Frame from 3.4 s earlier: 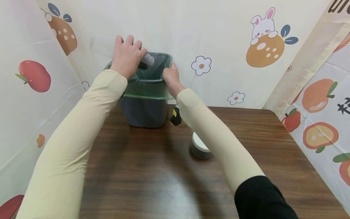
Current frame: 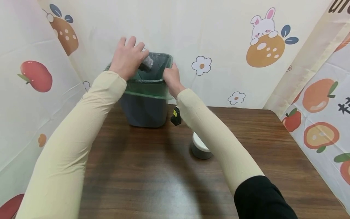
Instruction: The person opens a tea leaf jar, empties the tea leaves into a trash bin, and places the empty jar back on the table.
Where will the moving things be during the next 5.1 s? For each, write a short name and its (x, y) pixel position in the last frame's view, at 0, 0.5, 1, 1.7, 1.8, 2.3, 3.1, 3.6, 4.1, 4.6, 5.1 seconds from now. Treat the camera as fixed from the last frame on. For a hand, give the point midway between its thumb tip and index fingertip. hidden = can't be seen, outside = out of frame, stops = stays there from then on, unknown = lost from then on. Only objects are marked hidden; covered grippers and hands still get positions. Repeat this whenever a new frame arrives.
tall clear plastic jar: (124, 46) (122, 52) (128, 45) (132, 41) (135, 45) (135, 46) (125, 57) (145, 77) (149, 115) (144, 129) (148, 133)
left hand: (138, 54) (138, 52) (138, 52) (137, 59) (138, 61) (140, 62) (141, 55) (156, 77) (156, 115) (151, 129) (154, 134)
right hand: (167, 64) (167, 64) (166, 64) (165, 64) (165, 64) (167, 64) (176, 57) (207, 76) (226, 108) (231, 140) (229, 150)

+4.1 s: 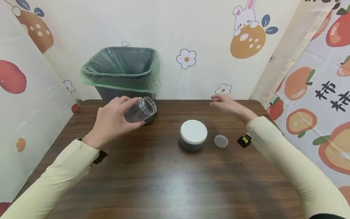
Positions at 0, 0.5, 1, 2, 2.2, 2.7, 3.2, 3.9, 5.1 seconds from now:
tall clear plastic jar: (133, 113) (129, 127) (134, 131) (154, 132) (157, 131) (161, 132) (160, 133) (159, 134) (162, 137)
small translucent lid: (221, 141) (221, 141) (220, 141) (181, 123) (177, 125) (176, 128) (174, 129) (172, 130) (174, 134)
left hand: (141, 112) (137, 126) (141, 131) (159, 133) (163, 133) (167, 134) (168, 135) (166, 135) (168, 138)
right hand: (211, 100) (219, 132) (217, 142) (181, 126) (177, 128) (176, 130) (173, 133) (175, 130) (176, 136)

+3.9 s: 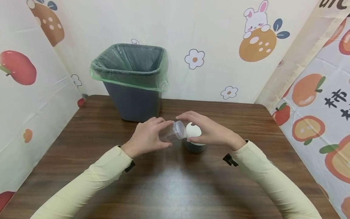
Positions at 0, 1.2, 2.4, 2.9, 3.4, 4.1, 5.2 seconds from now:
small translucent lid: (180, 130) (182, 134) (183, 135) (178, 122) (166, 112) (162, 116) (162, 115)
left hand: (172, 135) (174, 138) (176, 138) (174, 127) (167, 120) (164, 123) (155, 121)
right hand: (182, 130) (182, 136) (184, 136) (179, 123) (168, 115) (165, 120) (177, 111)

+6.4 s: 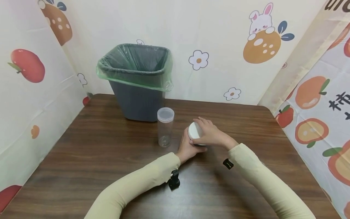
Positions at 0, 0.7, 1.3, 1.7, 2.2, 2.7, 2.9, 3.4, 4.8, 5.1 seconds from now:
short wide tea jar: (199, 142) (202, 141) (191, 146) (190, 147) (186, 153) (182, 152) (183, 152) (181, 152) (182, 154) (183, 155)
wide white lid: (200, 133) (204, 134) (199, 145) (198, 145) (196, 152) (191, 151) (192, 151) (190, 151) (191, 153) (191, 154)
left hand: (199, 137) (203, 139) (194, 148) (192, 148) (190, 152) (185, 153) (185, 153) (184, 153) (184, 155) (184, 156)
right hand: (193, 131) (198, 130) (196, 143) (195, 144) (193, 154) (193, 137) (191, 144) (188, 151) (190, 159) (191, 143)

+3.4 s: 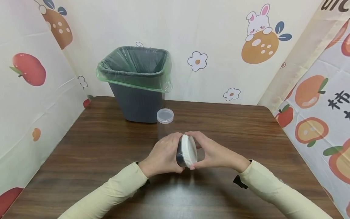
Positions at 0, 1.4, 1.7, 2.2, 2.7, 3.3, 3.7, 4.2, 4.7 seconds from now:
wide white lid: (189, 151) (190, 154) (190, 155) (189, 155) (189, 155) (190, 155) (191, 156) (207, 145) (211, 147)
right hand: (187, 152) (190, 159) (191, 143) (189, 158) (190, 141) (188, 160) (192, 161) (204, 145) (207, 146)

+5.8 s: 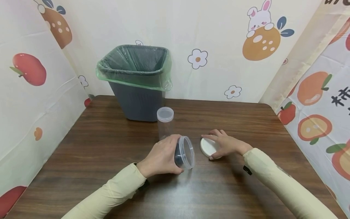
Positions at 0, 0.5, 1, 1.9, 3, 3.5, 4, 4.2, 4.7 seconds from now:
short wide tea jar: (180, 153) (179, 152) (165, 136) (135, 69) (127, 39) (130, 48) (129, 53) stops
left hand: (182, 154) (180, 152) (164, 137) (133, 71) (124, 36) (128, 46) (128, 50) stops
right hand: (206, 148) (203, 135) (199, 102) (182, 65) (161, 56) (165, 58) stops

